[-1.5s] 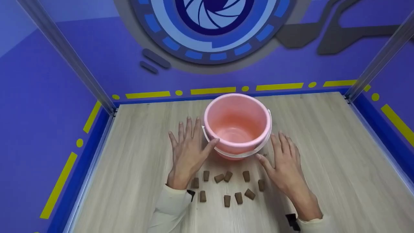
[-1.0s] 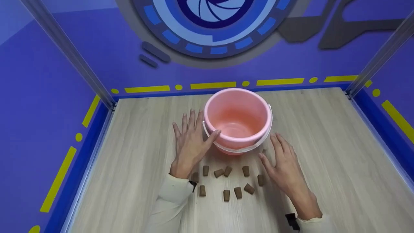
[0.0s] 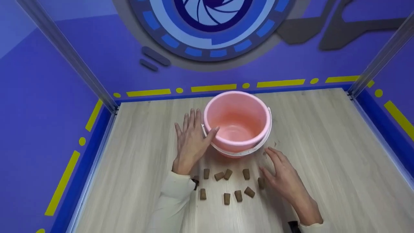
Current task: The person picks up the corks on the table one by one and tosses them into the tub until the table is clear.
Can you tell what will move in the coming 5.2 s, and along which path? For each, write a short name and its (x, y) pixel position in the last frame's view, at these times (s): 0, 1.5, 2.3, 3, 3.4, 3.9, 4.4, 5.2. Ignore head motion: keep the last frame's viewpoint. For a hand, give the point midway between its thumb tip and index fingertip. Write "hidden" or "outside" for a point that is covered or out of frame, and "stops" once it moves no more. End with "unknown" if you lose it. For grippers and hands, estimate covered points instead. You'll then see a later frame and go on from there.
brown cork: (261, 183) (261, 183) (261, 181) (262, 181) (263, 176) (265, 167) (268, 159) (270, 147)
right hand: (265, 161) (264, 179) (262, 183) (262, 182) (263, 177) (266, 170) (269, 161) (272, 150)

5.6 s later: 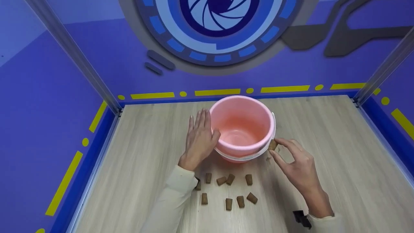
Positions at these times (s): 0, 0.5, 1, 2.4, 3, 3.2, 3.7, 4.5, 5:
brown cork: (273, 145) (267, 137) (262, 134) (253, 129) hidden hidden hidden hidden hidden
right hand: (274, 149) (269, 141) (264, 137) (255, 133) (254, 133) (255, 133) (255, 134) (257, 147) (260, 155)

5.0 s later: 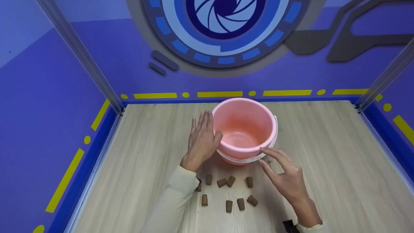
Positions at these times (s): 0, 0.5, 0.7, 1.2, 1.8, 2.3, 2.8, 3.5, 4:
right hand: (262, 157) (261, 166) (260, 168) (260, 173) (254, 179) (250, 184) stops

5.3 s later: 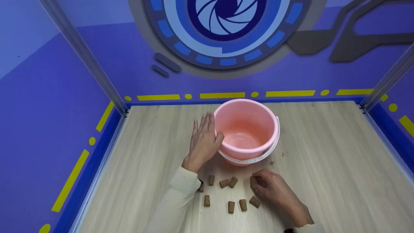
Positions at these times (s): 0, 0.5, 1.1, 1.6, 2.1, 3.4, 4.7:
brown cork: (254, 182) (255, 178) (257, 175) (258, 173) (259, 170) (264, 158) (263, 137)
right hand: (255, 183) (257, 181) (257, 178) (258, 176) (258, 174) (265, 161) (265, 139)

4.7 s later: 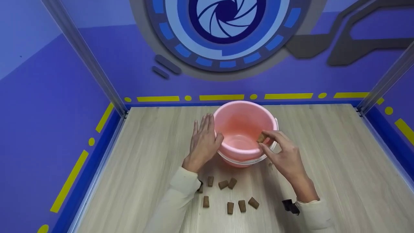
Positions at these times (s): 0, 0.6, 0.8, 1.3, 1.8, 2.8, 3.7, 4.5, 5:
right hand: (264, 141) (262, 140) (262, 140) (262, 140) (262, 140) (264, 143) (266, 157) (262, 176) (258, 190)

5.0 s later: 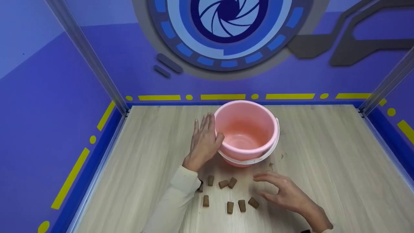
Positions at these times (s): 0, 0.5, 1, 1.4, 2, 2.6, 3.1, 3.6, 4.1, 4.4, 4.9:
brown cork: (254, 203) (254, 203) (254, 203) (253, 203) (251, 205) (250, 205) (251, 202) (250, 200) (250, 193) (251, 189) (252, 182)
right hand: (258, 190) (259, 202) (255, 208) (254, 209) (253, 208) (250, 208) (250, 205) (251, 203) (251, 197) (252, 192) (253, 185)

